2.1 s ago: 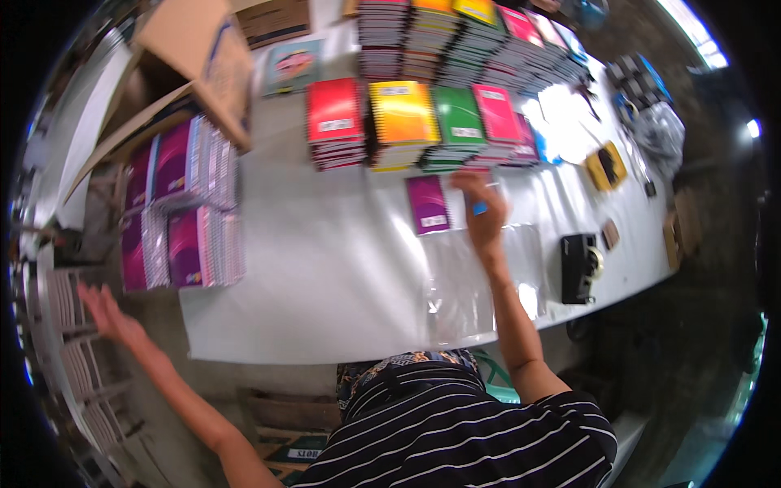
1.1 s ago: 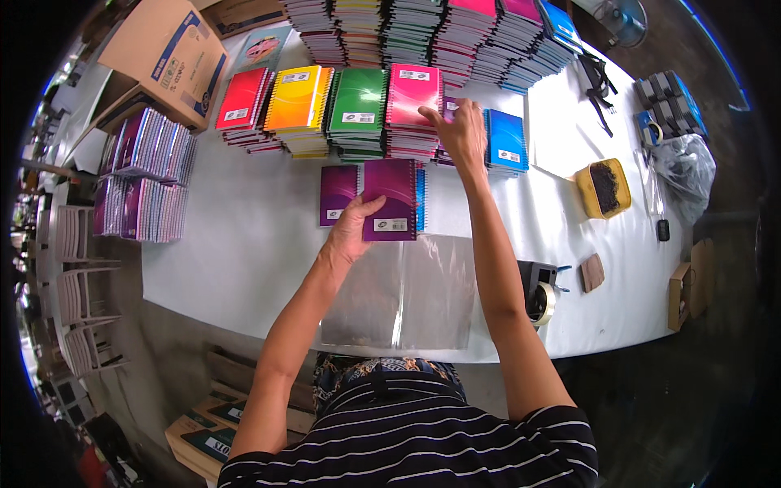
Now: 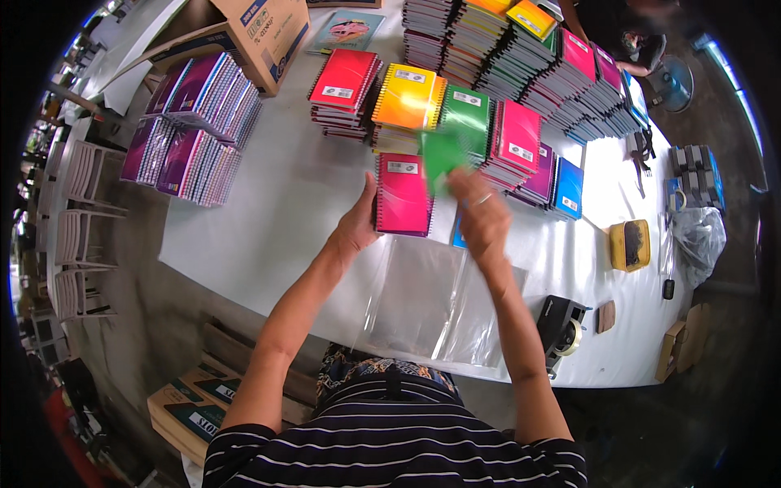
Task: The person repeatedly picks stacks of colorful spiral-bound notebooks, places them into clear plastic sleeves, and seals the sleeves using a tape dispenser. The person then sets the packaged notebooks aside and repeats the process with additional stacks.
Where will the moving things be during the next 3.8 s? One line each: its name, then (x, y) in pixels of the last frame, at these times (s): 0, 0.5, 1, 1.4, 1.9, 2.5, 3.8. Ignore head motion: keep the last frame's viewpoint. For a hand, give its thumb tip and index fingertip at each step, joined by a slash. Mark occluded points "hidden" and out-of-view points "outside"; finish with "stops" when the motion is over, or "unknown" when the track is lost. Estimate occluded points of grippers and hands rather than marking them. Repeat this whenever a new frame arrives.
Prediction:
stack of colorful spiral notebooks: (404, 194) (358, 186) (313, 174) (334, 180) (378, 200) (405, 212) (378, 205)
left hand: (375, 175)/(404, 180) (320, 161)/(365, 169) (293, 162)/(315, 161) (317, 169)/(338, 165) (345, 167)/(382, 172) (387, 193)/(407, 194) (345, 190)/(374, 192)
right hand: (457, 192)/(450, 178) (402, 139)/(394, 119) (349, 110)/(342, 87) (353, 185)/(342, 169) (416, 142)/(402, 134) (517, 168)/(517, 146) (394, 149)/(395, 132)

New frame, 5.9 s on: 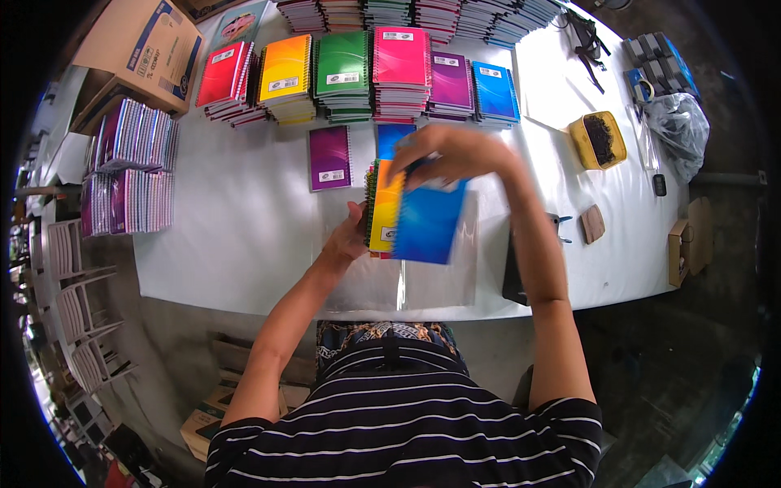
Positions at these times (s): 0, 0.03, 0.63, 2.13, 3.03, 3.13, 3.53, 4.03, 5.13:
stack of colorful spiral notebooks: (388, 211) (400, 216) (382, 251) (391, 250) (400, 239) stops
blue spiral notebook: (428, 217) (411, 222) hidden hidden (400, 236) stops
left hand: (346, 203)/(394, 201) (350, 207)/(396, 203) (374, 279)/(352, 204) (375, 275)/(365, 227) (391, 241)/(388, 230) (391, 241)/(388, 230) (390, 241)/(390, 231) (386, 240)/(384, 223) (393, 242)/(376, 209)
right hand: (409, 187)/(387, 173) (405, 187)/(388, 167) (380, 281)/(402, 224) (391, 277)/(410, 233) (407, 237)/(422, 235) (407, 236)/(422, 235) (469, 257)/(483, 260) (476, 260)/(486, 255) (431, 191)/(417, 182)

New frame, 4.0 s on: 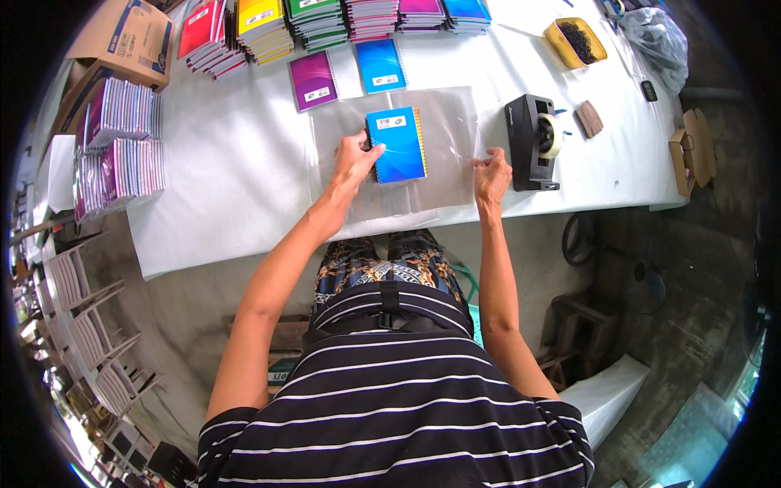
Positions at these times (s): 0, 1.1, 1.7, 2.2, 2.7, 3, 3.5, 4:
clear plastic sheet: (395, 154) (381, 154) (373, 157) (372, 160) stops
left hand: (379, 148)/(375, 134) (387, 148)/(364, 121) (382, 150)/(359, 125) (379, 149)/(355, 123) (379, 149)/(355, 124) (380, 144)/(358, 122) (376, 144)/(353, 124) (340, 195)/(336, 173)
right hand: (476, 159)/(486, 152) (415, 88)/(398, 80) (408, 155)/(393, 147) (406, 59)/(400, 59) (410, 137)/(398, 132) (378, 114)/(389, 115) (403, 160)/(395, 151) (401, 164)/(394, 158)

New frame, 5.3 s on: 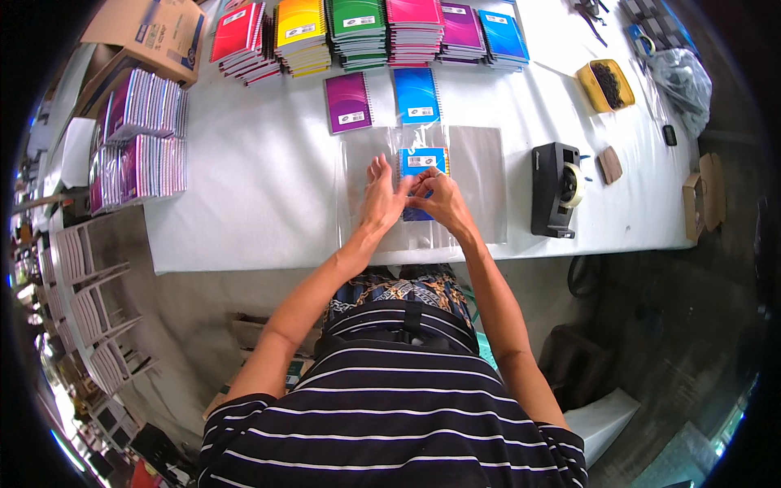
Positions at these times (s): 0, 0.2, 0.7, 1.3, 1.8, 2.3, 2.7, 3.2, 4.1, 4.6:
clear plastic sheet: (400, 189) (396, 188) (397, 194) (398, 193) (399, 189) (403, 192) (417, 187) (415, 185) (428, 190) (425, 187)
left hand: (406, 175)/(380, 154) (379, 178)/(366, 153) (400, 185)/(439, 168) (408, 174)/(436, 172) (419, 177)/(441, 173) (423, 177)/(451, 166) (412, 172)/(466, 134) (404, 173)/(457, 133) (425, 171)/(460, 133) (408, 173)/(390, 163)
right hand: (408, 201)/(416, 201) (408, 201)/(417, 200) (409, 200)/(416, 196) (422, 204)/(420, 195) (459, 212)/(422, 189) (460, 208)/(422, 189) (579, 225)/(580, 222) (574, 238)/(566, 241) (423, 189)/(438, 181) (423, 187)/(448, 158)

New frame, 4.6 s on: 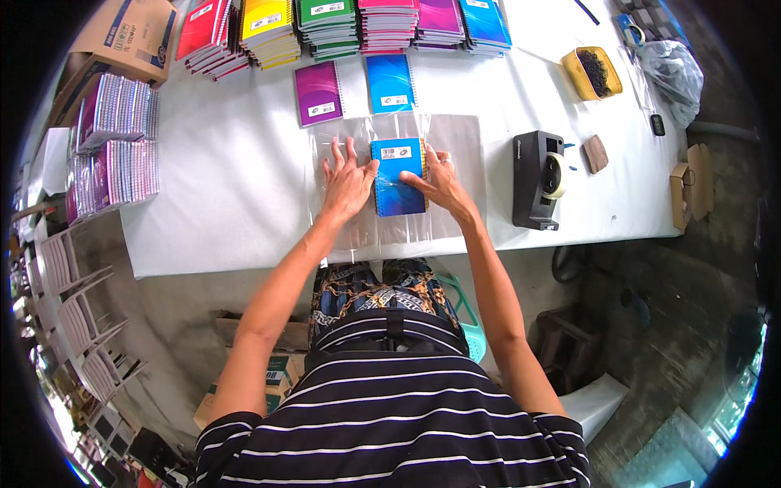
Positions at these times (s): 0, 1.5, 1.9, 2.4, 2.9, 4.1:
left hand: (381, 166)/(363, 155) (391, 199)/(393, 179) (392, 180)/(398, 157) (392, 171)/(398, 162) (375, 199)/(402, 164) (379, 197)/(407, 164)
right hand: (396, 180)/(423, 149) (406, 196)/(410, 178) (412, 172)/(416, 165) (414, 169)/(409, 159) (470, 179)/(448, 171) (412, 193)/(408, 203)

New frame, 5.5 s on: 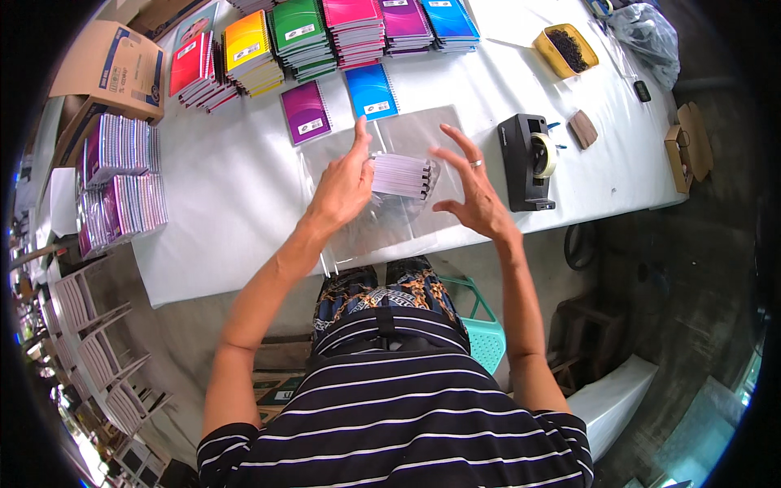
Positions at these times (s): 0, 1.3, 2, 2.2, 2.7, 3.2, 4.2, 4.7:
left hand: (378, 165)/(360, 118) (382, 207)/(388, 185) (388, 182)/(393, 150) (385, 184)/(396, 157) (381, 194)/(399, 175) (370, 205)/(399, 175) (373, 200)/(399, 174) (381, 202)/(403, 171)
right hand: (430, 195)/(427, 163) (414, 207)/(407, 182) (408, 183)/(411, 170) (406, 175)/(412, 160) (411, 186)/(401, 178) (524, 189)/(523, 177) (498, 207)/(495, 214) (398, 205)/(399, 218)

